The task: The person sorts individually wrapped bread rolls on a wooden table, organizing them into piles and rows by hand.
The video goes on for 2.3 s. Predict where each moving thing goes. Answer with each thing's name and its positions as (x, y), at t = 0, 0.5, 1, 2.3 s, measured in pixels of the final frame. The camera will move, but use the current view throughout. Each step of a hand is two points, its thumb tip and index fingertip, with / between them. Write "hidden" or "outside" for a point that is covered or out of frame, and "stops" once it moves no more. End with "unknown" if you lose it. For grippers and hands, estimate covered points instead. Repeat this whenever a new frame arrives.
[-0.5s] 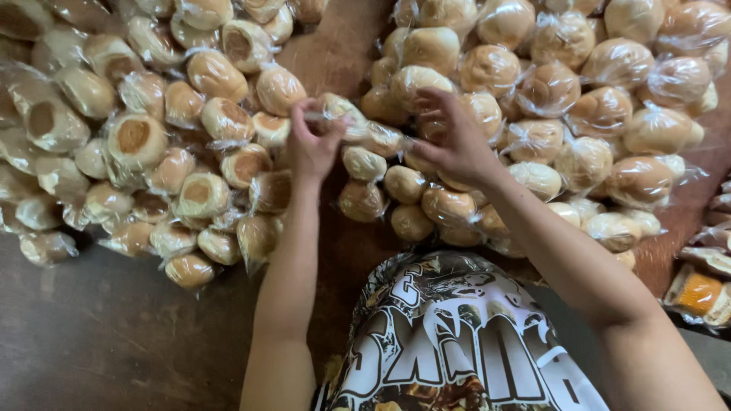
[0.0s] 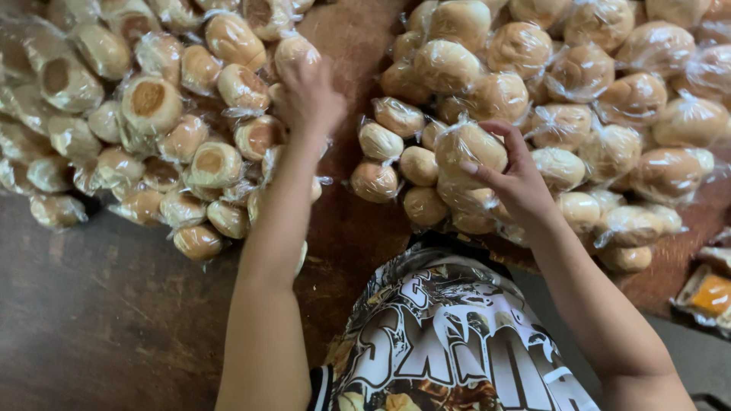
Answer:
large pale wrapped roll: (469, 152) (451, 133) (431, 109) (430, 107)
light golden wrapped roll: (297, 57) (347, 88) (402, 137) (409, 135)
golden brown wrapped roll: hidden hidden (333, 156) (385, 161)
left hand: (337, 98)/(327, 60) (369, 100)/(317, 66) (415, 170)/(387, 119) (401, 169)/(361, 162)
right hand: (468, 168)/(481, 129) (447, 161)/(473, 118) (416, 165)/(408, 137) (425, 168)/(425, 135)

